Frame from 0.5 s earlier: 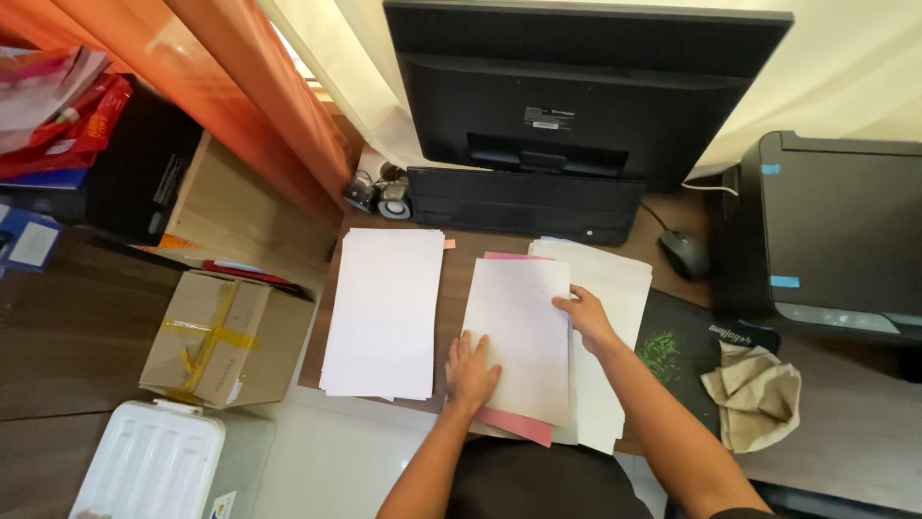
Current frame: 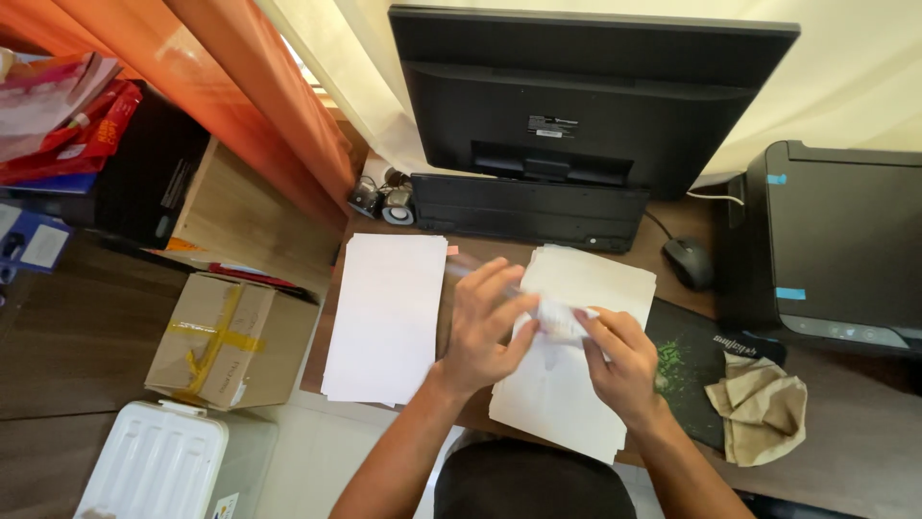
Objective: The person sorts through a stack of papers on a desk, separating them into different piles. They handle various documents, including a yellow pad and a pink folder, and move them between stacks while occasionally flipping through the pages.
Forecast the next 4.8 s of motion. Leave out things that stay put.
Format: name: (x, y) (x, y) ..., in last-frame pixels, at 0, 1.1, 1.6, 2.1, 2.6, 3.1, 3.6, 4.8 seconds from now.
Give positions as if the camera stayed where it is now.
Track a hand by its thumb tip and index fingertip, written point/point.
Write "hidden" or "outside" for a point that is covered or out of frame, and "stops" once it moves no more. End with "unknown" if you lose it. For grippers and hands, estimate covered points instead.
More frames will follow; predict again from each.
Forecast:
bundle of white papers with pink sheet: (545, 314) (713, 393) (672, 398) (659, 388) (608, 388) (563, 360) (516, 366) (640, 346)
left hand: (530, 316)/(527, 288) (705, 389)/(721, 376) (668, 359)/(670, 352) (664, 336)/(661, 330) (610, 338)/(617, 330) (549, 307)/(557, 306) (541, 293)/(545, 292) (695, 320)/(701, 314)
right hand: (586, 331)/(578, 311) (700, 375)/(701, 362) (671, 348)/(671, 346) (670, 335)/(671, 326) (617, 337)/(616, 333) (574, 313)/(571, 311) (567, 303)/(562, 309) (688, 347)/(679, 334)

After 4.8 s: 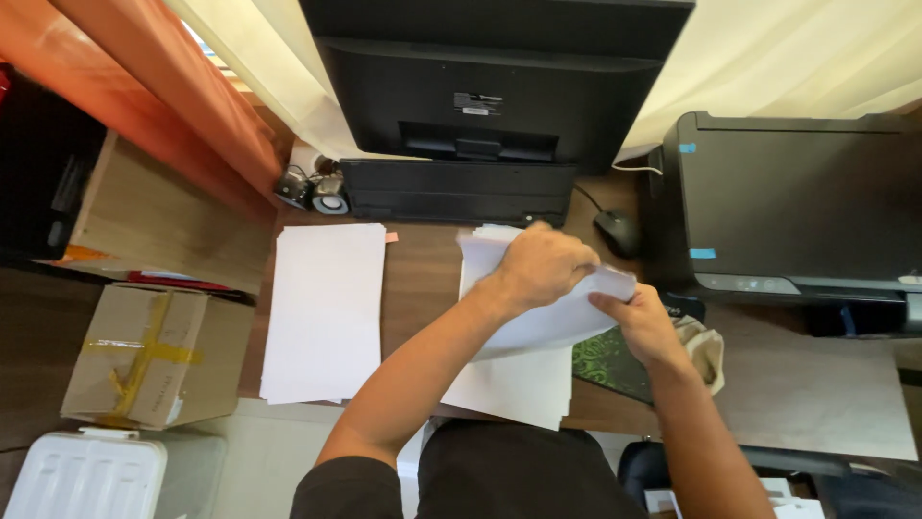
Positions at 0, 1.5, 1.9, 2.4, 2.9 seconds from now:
bundle of white papers with pink sheet: (547, 306) (336, 332) (341, 340) (334, 342) (332, 341)
left hand: (590, 274)/(595, 268) (274, 389)/(268, 367) (281, 385)/(260, 366) (277, 371)/(260, 359) (287, 356)/(267, 339)
right hand: (592, 302)/(584, 291) (378, 281)/(379, 272) (397, 317)/(411, 308) (386, 343)/(405, 323) (381, 349)/(399, 342)

